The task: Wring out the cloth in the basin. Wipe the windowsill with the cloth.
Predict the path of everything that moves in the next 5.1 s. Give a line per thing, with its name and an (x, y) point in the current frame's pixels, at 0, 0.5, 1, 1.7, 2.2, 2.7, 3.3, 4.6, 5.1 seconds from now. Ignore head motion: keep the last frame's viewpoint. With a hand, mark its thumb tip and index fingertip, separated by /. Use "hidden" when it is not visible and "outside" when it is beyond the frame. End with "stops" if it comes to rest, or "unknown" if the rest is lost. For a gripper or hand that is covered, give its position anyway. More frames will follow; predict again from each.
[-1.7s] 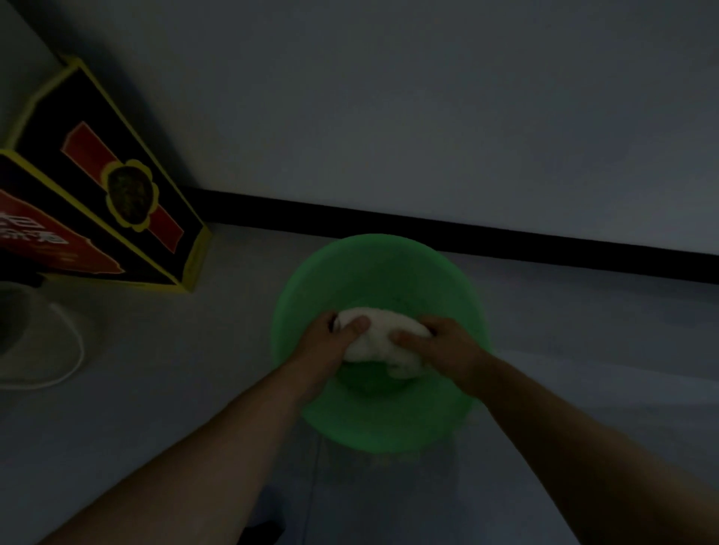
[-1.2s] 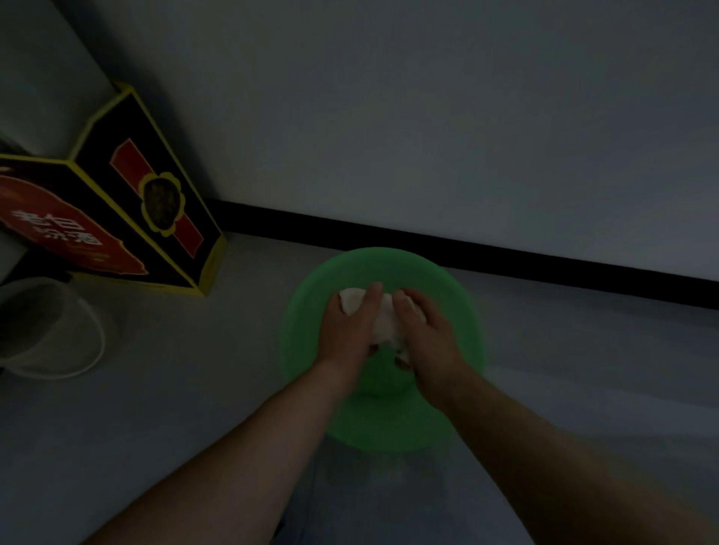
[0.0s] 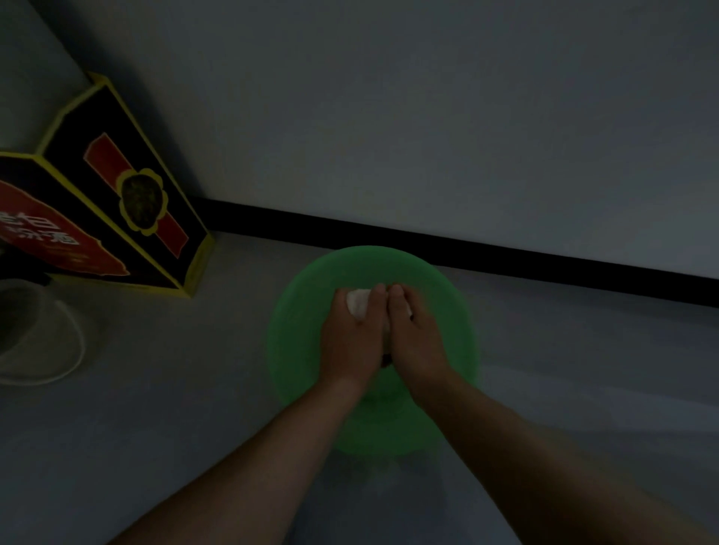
white cloth: (373, 311) (378, 317) (367, 311) hidden hidden outside outside outside outside
left hand: (378, 285)/(371, 301) (371, 293)/(389, 313) (355, 273)/(353, 287) unknown
right hand: (393, 287)/(380, 291) (387, 299)/(375, 314) (377, 298)/(394, 289) unknown

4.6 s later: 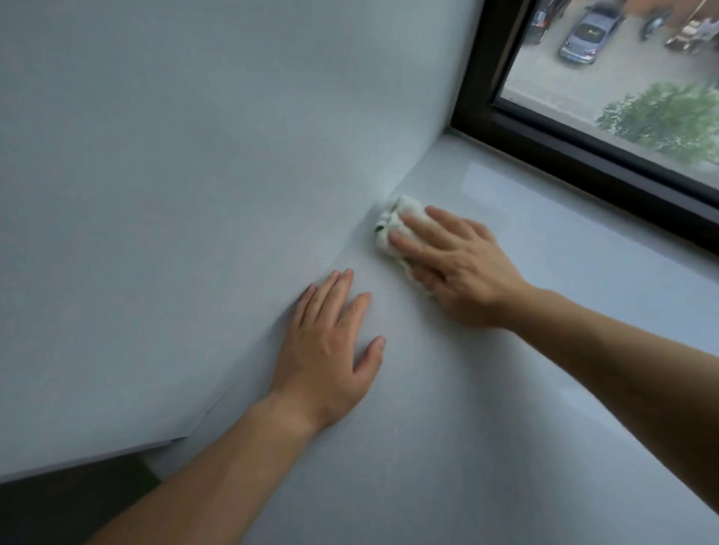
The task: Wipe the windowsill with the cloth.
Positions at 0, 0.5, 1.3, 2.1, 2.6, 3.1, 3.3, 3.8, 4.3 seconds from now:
white cloth: (407, 233) (398, 224) (341, 385) (346, 490) (276, 540) (426, 339) (478, 249) (527, 246) (589, 248)
left hand: (376, 339)/(361, 299) (326, 434)/(312, 372) (284, 500)/(263, 431) outside outside (360, 502)/(323, 433) (414, 400)/(389, 349) (432, 374)/(418, 314) (426, 373)/(413, 315)
right hand: (414, 263)/(395, 228) (396, 248)/(386, 212) (355, 422)/(331, 381) (384, 528)/(340, 501) outside (433, 381)/(409, 342) (461, 280)/(456, 240) (512, 274)/(512, 235) (566, 276)/(574, 239)

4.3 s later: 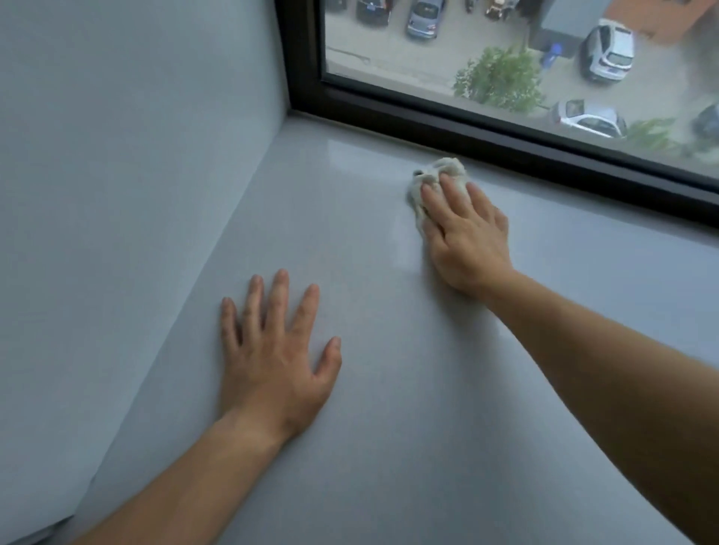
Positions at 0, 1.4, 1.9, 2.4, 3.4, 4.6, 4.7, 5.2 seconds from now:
white cloth: (439, 189) (379, 288) (276, 459) (279, 532) (471, 297) (496, 175) (535, 187) (536, 211)
left hand: (331, 344)/(307, 295) (236, 410)/(233, 349) (209, 414)/(227, 357) (255, 422)/(261, 362) (318, 369)/(318, 316) (404, 306)/(391, 259) stops
right hand: (429, 219)/(427, 185) (347, 321)/(361, 278) (237, 531)/(248, 463) outside (450, 327)/(457, 286) (482, 201)/(481, 171) (521, 207)/(521, 179) (506, 241)/(514, 206)

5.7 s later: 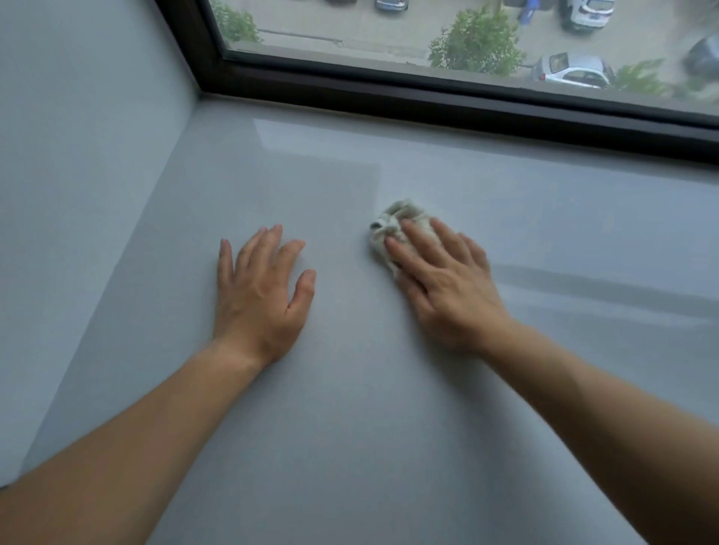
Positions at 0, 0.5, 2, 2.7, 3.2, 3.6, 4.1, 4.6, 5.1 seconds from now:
white cloth: (403, 234) (442, 253) (385, 498) (522, 333) (441, 285) (436, 225) (423, 149) (503, 173) (517, 211)
left hand: (306, 272)/(296, 246) (324, 362)/(316, 311) (300, 430)/(295, 368) (381, 377)/(370, 320) (383, 375)/(370, 325) (393, 256)/(381, 223) (406, 251)/(387, 209) stops
right hand: (402, 275)/(392, 239) (431, 292)/(428, 254) outside/(365, 504) (487, 365)/(500, 320) (431, 332)/(424, 288) (429, 268)/(421, 229) (415, 178)/(408, 151) (487, 206)/(492, 173) (512, 248)/(507, 216)

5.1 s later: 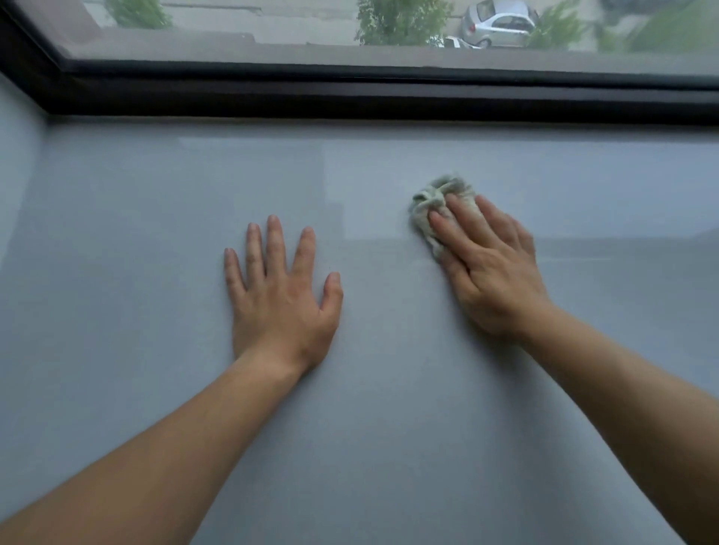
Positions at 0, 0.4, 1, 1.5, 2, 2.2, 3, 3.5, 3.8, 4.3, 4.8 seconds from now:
white cloth: (444, 209) (467, 240) (507, 291) (472, 396) (473, 499) (541, 467) (629, 457) (608, 362) (558, 331) (548, 223) (508, 170)
left hand: (331, 276)/(301, 228) (333, 278)/(303, 230) (389, 444)/(368, 385) (391, 444)/(368, 378) (391, 446)/(368, 377) (397, 461)/(377, 393) (450, 445)/(424, 403) (469, 424)/(441, 367) (470, 428)/(439, 368) (456, 356)/(432, 308) (472, 275)/(447, 223)
right hand: (444, 251)/(435, 214) (466, 285)/(460, 242) (479, 334)/(485, 285) (462, 461)/(453, 401) outside/(457, 513) (518, 523)/(517, 458) (606, 507)/(611, 445) (576, 407)/(583, 348) (553, 379)/(537, 330) (531, 260)/(526, 217) (496, 212)/(492, 172)

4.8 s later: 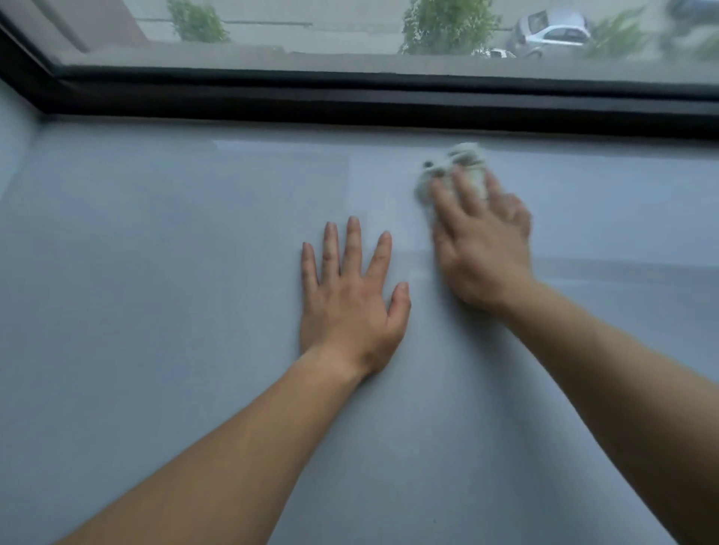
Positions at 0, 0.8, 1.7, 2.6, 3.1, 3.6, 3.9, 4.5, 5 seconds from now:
white cloth: (453, 178) (508, 171) (527, 269) (575, 451) (648, 520) outside (715, 435) (633, 312) (623, 221)
left hand: (401, 283)/(382, 229) (402, 280)/(383, 226) (472, 403)/(444, 345) (483, 419)/(456, 361) (530, 483)/(491, 411) (568, 438)/(534, 369) (572, 415)/(531, 349) (582, 412)/(534, 351) (572, 271)/(537, 231)
right hand: (438, 220)/(439, 179) (488, 209)/(492, 170) (526, 317)/(515, 271) (584, 520)/(561, 458) outside/(619, 520) outside (715, 497)/(691, 436) (627, 364)/(605, 313) (631, 255)/(606, 214)

